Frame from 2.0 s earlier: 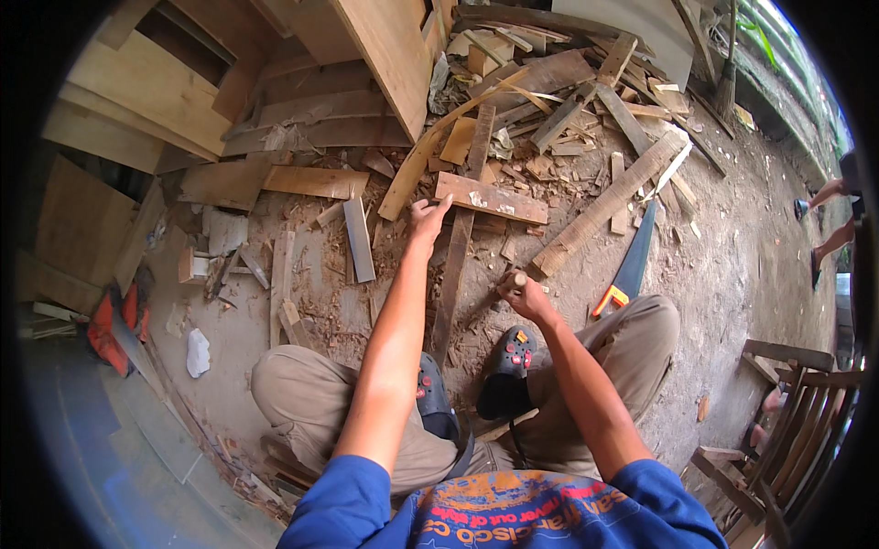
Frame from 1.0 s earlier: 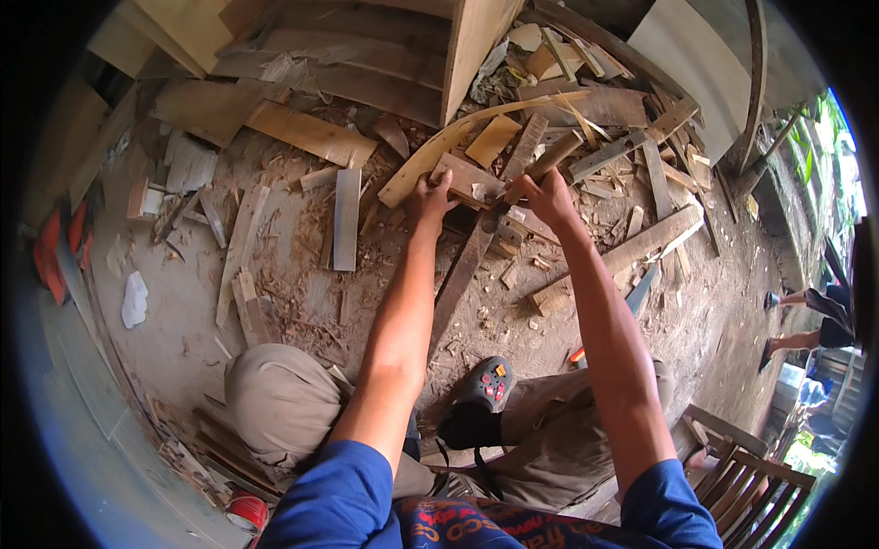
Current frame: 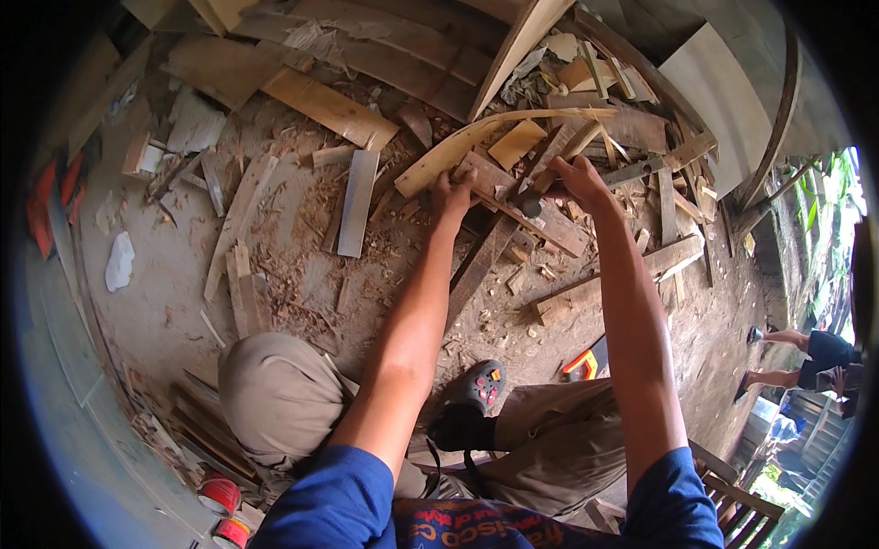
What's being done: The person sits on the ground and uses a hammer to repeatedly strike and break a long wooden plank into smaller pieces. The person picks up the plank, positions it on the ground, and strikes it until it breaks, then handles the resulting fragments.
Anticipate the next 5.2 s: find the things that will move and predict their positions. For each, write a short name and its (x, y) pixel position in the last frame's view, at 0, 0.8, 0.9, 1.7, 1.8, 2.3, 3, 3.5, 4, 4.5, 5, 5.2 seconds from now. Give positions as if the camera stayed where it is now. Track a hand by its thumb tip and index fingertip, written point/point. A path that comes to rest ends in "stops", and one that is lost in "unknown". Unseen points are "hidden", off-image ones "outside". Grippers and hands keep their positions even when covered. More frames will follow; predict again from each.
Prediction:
wooden-handled claw hammer: (554, 170) (555, 183) (555, 180) (560, 170) (548, 165) (541, 177) (551, 181) (556, 167) (551, 184) (551, 189) stops
left hand: (475, 170)/(464, 167) (460, 184)/(444, 179) (457, 182)/(443, 180) (490, 293)/(466, 262) (477, 293)/(455, 261) (474, 308)/(449, 265) (473, 253)/(449, 228) (553, 132)/(560, 174) (546, 172)/(544, 195) (552, 167)/(556, 189) (584, 174)/(572, 190) (568, 168)/(561, 188)
right hand: (553, 159)/(550, 168) (622, 137)/(579, 146) (621, 140)/(581, 146) (602, 117)/(594, 129) (591, 113)/(580, 124) (580, 115)/(574, 128) (591, 127)/(577, 138) (594, 116)/(573, 129) (582, 145)/(566, 158) (586, 139)/(574, 153) (592, 138)/(576, 153) (592, 137)/(566, 149)

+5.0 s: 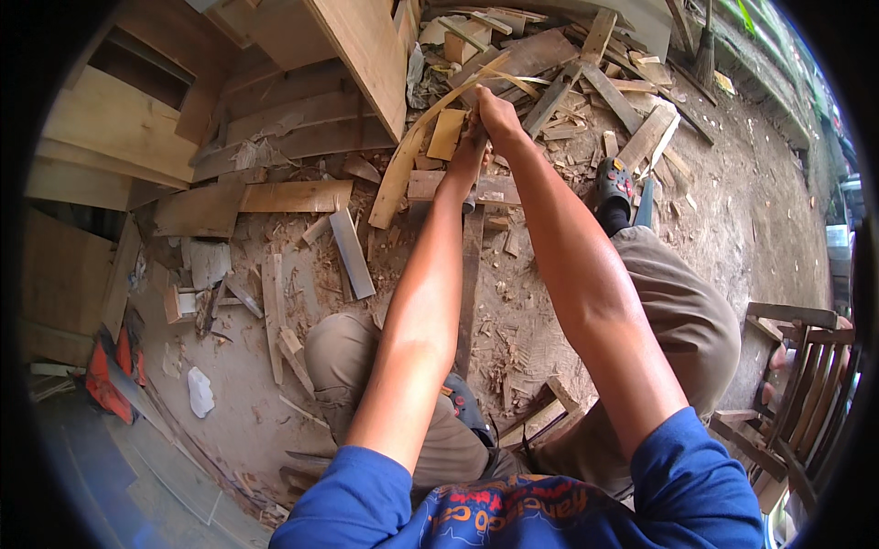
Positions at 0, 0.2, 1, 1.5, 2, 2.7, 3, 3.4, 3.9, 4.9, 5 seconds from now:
left hand: (484, 125)/(490, 143) (472, 130)/(482, 148) (486, 263)/(460, 252) (483, 263)/(458, 256) (486, 272)/(459, 263) (448, 257)/(455, 277) (450, 261)/(459, 285) (456, 275)/(462, 300) (456, 279)/(461, 304) (466, 277)/(470, 300) (467, 277)/(470, 302)
right hand: (476, 93)/(473, 113) (472, 93)/(462, 116) (480, 96)/(477, 113) (474, 96)/(470, 115) (474, 101)/(477, 120) (467, 79)/(475, 100) (476, 77)/(479, 98) (464, 77)/(470, 93) (467, 80)/(469, 98) (481, 84)/(481, 101) (482, 84)/(482, 101)

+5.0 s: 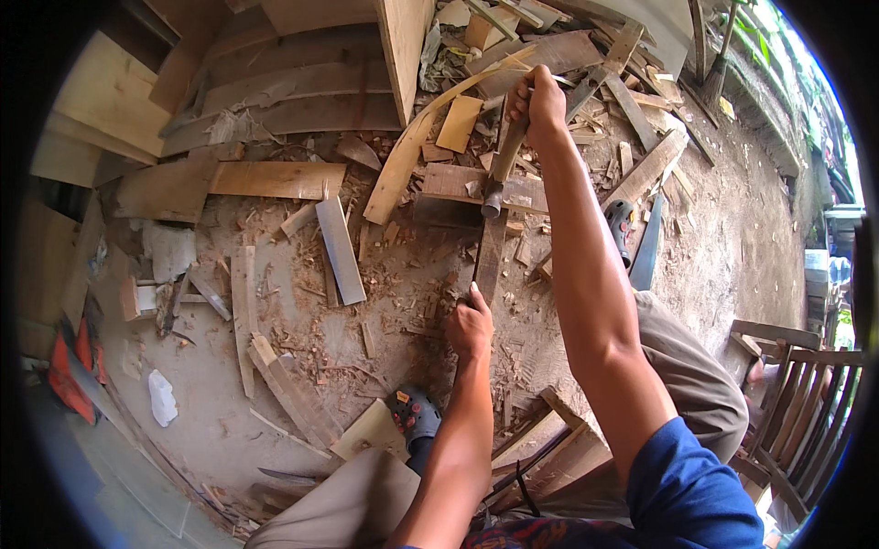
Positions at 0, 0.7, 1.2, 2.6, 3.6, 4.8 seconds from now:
wooden-handled claw hammer: (507, 154) (514, 157) (493, 154) (518, 164) (498, 178) (457, 205)
long wooden plank with short crosspiece: (489, 255) (495, 258) (496, 259) (482, 253) (473, 265) (448, 284)
left hand: (474, 286)/(473, 312) (481, 281)/(462, 273) (481, 68)/(498, 87) (529, 90)/(530, 111) (512, 97)/(511, 115) (461, 110)/(465, 136)
right hand: (531, 72)/(529, 91) (536, 71)/(534, 91) (521, 82)/(498, 94) (461, 274)/(497, 263) (451, 289)/(484, 276) (439, 302)/(464, 292)

